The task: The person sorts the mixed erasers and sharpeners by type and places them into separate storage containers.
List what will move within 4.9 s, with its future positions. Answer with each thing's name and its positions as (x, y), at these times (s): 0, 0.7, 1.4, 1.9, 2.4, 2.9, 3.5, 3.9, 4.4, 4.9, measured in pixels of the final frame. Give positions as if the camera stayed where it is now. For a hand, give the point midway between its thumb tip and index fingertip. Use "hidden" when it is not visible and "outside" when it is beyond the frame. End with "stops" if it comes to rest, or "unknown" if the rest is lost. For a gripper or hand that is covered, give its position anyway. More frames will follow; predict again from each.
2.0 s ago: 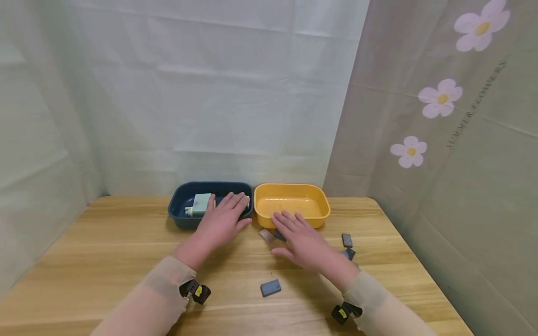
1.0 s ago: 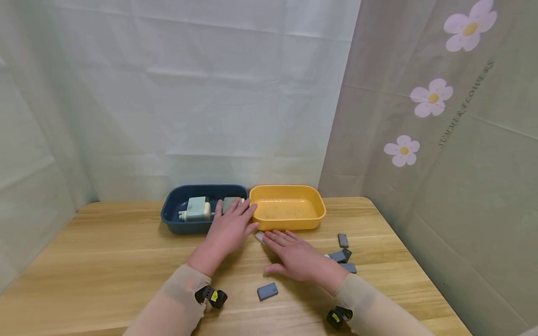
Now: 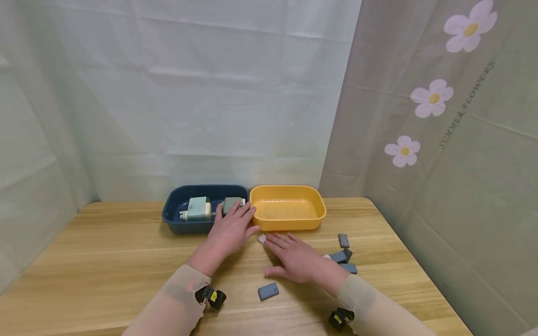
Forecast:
pale gray eraser: (263, 240) (271, 250) (272, 249) (271, 250) (273, 250) (278, 242) (285, 215) (282, 207) (278, 200) (277, 198)
right hand: (254, 257) (264, 257) (265, 257) (265, 256) (268, 252) (275, 248) (282, 220) (279, 211) (275, 204) (273, 203)

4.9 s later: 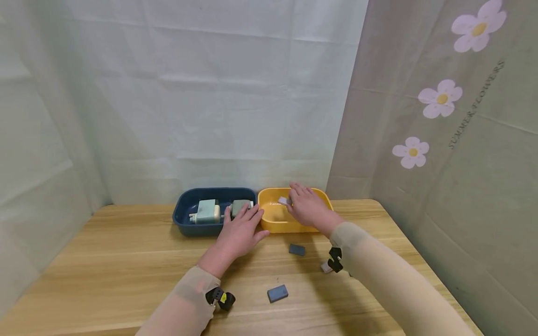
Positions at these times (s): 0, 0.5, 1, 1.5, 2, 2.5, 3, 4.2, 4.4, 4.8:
pale gray eraser: (284, 201) (282, 204) (281, 208) (279, 207) (280, 218) stops
right hand: (281, 205) (279, 208) (278, 210) (275, 208) (270, 195) (269, 199) (276, 214) (281, 245) (280, 253) (280, 267)

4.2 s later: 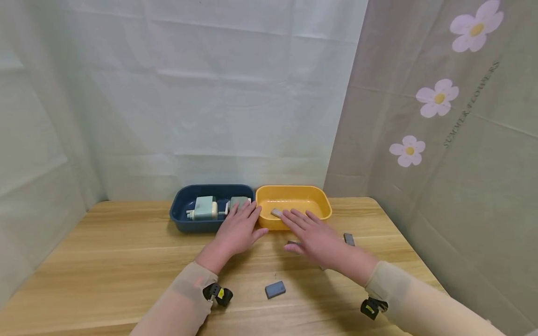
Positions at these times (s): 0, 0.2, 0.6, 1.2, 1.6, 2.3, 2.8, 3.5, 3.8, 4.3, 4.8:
blue-gray eraser: (275, 289) (275, 289) (275, 289) (275, 289) (275, 289) (274, 290) (275, 290) (283, 272) (285, 262) (293, 242) (298, 223)
right hand: (274, 234) (272, 241) (272, 255) (270, 275) (269, 286) (268, 288) (271, 290) (280, 274) (283, 264) (291, 245) (295, 228)

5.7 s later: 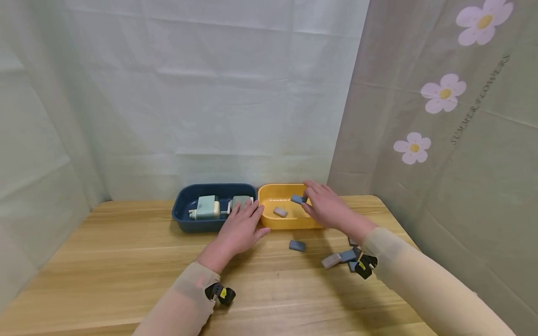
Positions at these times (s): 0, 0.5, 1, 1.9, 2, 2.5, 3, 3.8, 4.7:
blue-gray eraser: (298, 200) (296, 194) (294, 193) (291, 194) (291, 194) (289, 196) (287, 208) stops
right hand: (295, 205) (293, 198) (291, 197) (287, 198) (287, 198) (286, 198) (284, 194) (293, 190) (311, 194)

